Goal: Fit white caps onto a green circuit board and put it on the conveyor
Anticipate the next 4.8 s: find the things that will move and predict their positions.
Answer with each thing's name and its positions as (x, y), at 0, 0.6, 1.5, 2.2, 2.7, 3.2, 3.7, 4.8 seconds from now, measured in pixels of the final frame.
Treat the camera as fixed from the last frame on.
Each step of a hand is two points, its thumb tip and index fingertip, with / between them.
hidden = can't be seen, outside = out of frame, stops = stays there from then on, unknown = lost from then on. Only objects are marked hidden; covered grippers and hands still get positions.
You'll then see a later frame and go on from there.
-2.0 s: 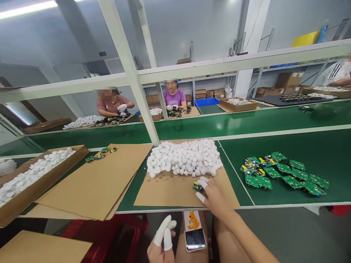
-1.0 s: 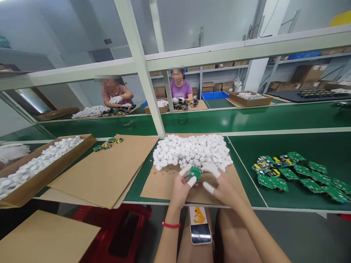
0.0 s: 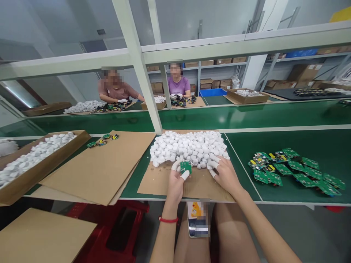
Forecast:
green circuit board: (186, 167) (186, 168) (185, 168) (187, 170) (189, 170) (186, 171) (185, 169) (190, 175)
left hand: (188, 170)/(182, 160) (189, 170)/(182, 158) (188, 171)/(181, 158) (191, 172)/(186, 161) (195, 174)/(189, 159) (193, 175)/(187, 162) (189, 171)/(184, 163) (193, 181)/(195, 169)
right hand: (213, 169)/(207, 165) (219, 163)/(216, 157) (209, 162)/(208, 156) (209, 162)/(207, 157) (211, 159)/(208, 155) (216, 160)/(216, 153) (210, 163)/(208, 155) (197, 173)/(190, 167)

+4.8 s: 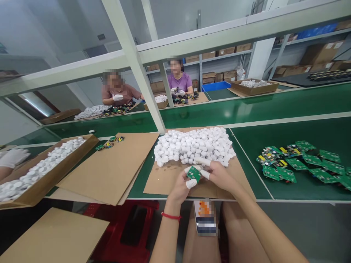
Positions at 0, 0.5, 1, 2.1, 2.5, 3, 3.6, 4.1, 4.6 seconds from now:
green circuit board: (194, 175) (185, 171) (187, 171) (199, 178) (195, 174) (190, 171) (190, 170) (189, 177) (188, 177)
white cap: hidden hidden hidden (216, 171) (206, 174) (208, 172) (198, 171) (193, 177) (194, 174)
left hand: (196, 180)/(198, 168) (185, 172)/(190, 165) (187, 172)/(191, 166) (208, 188)/(202, 168) (203, 183)/(195, 165) (186, 170)/(190, 162) (190, 169)/(194, 164) (186, 175)/(194, 175) (184, 174)/(194, 175)
right hand: (201, 172)/(193, 166) (208, 162)/(201, 163) (221, 163)/(218, 164) (213, 173)/(209, 162) (205, 178)/(203, 167) (204, 175)/(203, 166) (197, 173)/(193, 162) (193, 180)/(188, 173) (193, 178)/(188, 169)

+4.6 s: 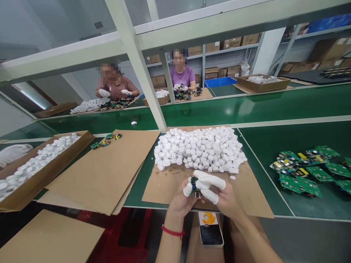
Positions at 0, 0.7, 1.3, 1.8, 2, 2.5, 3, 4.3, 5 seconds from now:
white cap: (202, 185) (204, 195) (202, 193) (203, 189) (202, 189) (201, 194) (200, 189) (197, 184) (195, 186)
left hand: (191, 184)/(201, 183) (193, 196)/(204, 194) (193, 193)/(208, 184) (194, 191)/(205, 184) (197, 188)/(204, 183) (195, 193)/(203, 186) (193, 188)/(203, 188) (191, 181)/(200, 181) (188, 187)/(197, 176)
right hand: (202, 189)/(195, 178) (202, 197)/(190, 183) (203, 194)/(190, 185) (195, 190)/(188, 187) (193, 185)/(186, 185) (204, 189)/(193, 187) (204, 182)/(199, 184) (196, 182)/(185, 176) (209, 177)/(196, 167)

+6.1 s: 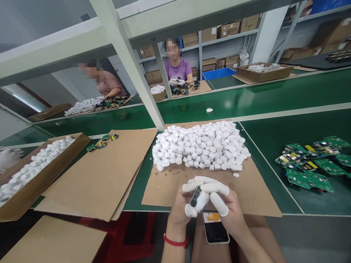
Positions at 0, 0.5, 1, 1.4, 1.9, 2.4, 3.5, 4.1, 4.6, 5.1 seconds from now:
green circuit board: (196, 197) (195, 195) (191, 195) (193, 197) (192, 192) (193, 192) (196, 197) (196, 190) (199, 195) (190, 187)
white cap: (202, 201) (200, 198) (195, 198) (194, 194) (192, 190) (193, 191) (197, 191) (197, 188) (199, 194) (190, 183)
left hand: (196, 210)/(199, 186) (200, 199)/(201, 181) (194, 202)/(202, 184) (195, 195)/(203, 184) (183, 185)/(200, 187) (185, 185)/(200, 189) (192, 185)/(201, 187) (190, 182)/(197, 182) (189, 185)/(204, 187) (185, 180)/(190, 165)
right hand: (208, 194)/(205, 193) (212, 198)/(209, 197) (207, 189)/(198, 191) (198, 198)/(192, 193) (202, 188)/(189, 177) (197, 190)/(186, 180) (190, 188)/(185, 194) (191, 185)/(182, 183) (210, 175)/(197, 169) (202, 197)/(194, 176)

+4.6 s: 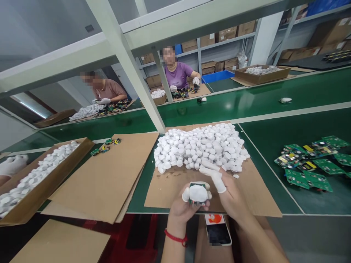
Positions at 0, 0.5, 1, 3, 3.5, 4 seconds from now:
green circuit board: (198, 194) (190, 187) (190, 185) (250, 101) (267, 101) (312, 102)
white cap: (198, 193) (189, 183) (189, 183) (250, 100) (267, 99) (313, 99)
left hand: (190, 187)/(204, 188) (186, 182)/(191, 167) (180, 181)/(190, 167) unknown
right hand: (210, 176)/(197, 171) (203, 198)/(194, 178) (204, 198)/(196, 180) (242, 104)/(245, 100) (239, 116)/(237, 107) (339, 234)/(331, 226)

